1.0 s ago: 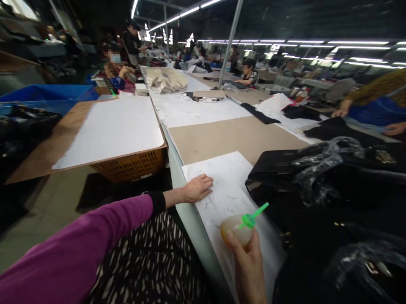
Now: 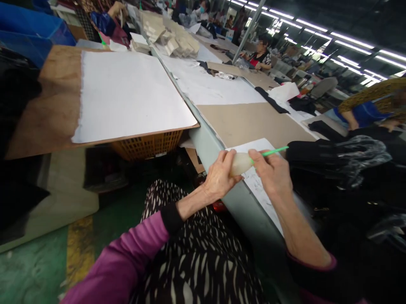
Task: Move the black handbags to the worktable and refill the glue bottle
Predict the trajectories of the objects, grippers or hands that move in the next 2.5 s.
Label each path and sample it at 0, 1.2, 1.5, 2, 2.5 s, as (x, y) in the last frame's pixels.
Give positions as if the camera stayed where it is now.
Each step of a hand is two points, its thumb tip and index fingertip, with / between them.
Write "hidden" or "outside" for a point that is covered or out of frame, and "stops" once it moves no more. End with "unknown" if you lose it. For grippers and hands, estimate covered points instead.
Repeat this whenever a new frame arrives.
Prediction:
small translucent squeeze bottle: (239, 164) (246, 168) (252, 183) (260, 166) (263, 167)
green nozzle cap: (265, 155) (259, 161) (268, 162) (272, 156) (281, 155)
left hand: (243, 181)/(237, 153) (257, 178)/(246, 172) (254, 160)/(269, 190) (272, 180)/(258, 164) (272, 170)/(267, 169)
right hand: (250, 151)/(255, 167) (258, 148)/(259, 165) (266, 146)/(266, 164) (274, 144)/(274, 160) (277, 142)/(277, 159)

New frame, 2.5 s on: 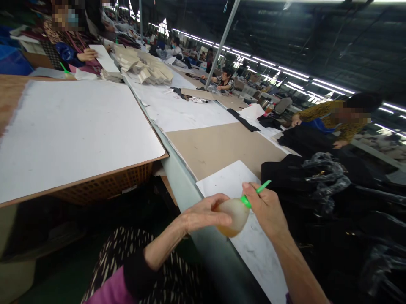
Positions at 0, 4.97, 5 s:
small translucent squeeze bottle: (232, 217) (240, 204) (240, 204)
green nozzle cap: (249, 199) (269, 234) (269, 234)
left hand: (240, 227)/(239, 213) (120, 216)/(121, 217) (117, 214)/(120, 214)
right hand: (242, 184)/(247, 203) (205, 232)/(207, 222) (202, 235)/(204, 222)

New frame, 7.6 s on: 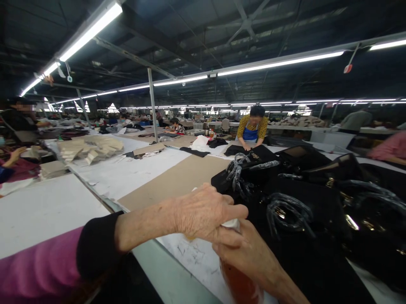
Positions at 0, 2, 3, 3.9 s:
large clear bottle of amber glue: (239, 272) (273, 244) (251, 246) (257, 250)
white screw cap: (230, 224) hidden (273, 174) outside
left hand: (248, 247)/(232, 221) (296, 268)/(279, 242) (284, 258)/(279, 226) (253, 262)/(242, 223)

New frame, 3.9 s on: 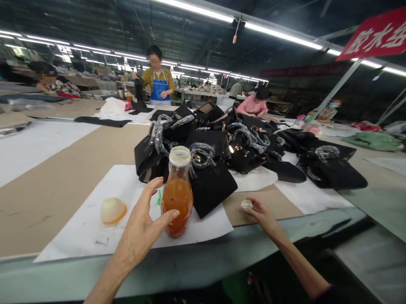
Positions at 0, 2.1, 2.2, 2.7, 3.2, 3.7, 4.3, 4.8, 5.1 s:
small translucent squeeze bottle: (114, 211) outside outside outside outside outside outside outside outside
large clear bottle of amber glue: (178, 196) (65, 232) (62, 236) (14, 279) (45, 264) (46, 269) (46, 270) (47, 268) (41, 272)
left hand: (175, 208)/(163, 181) outside outside outside outside outside outside outside outside
right hand: (245, 208)/(245, 201) (11, 255)/(28, 237) (13, 258)/(23, 244) outside outside outside outside outside outside

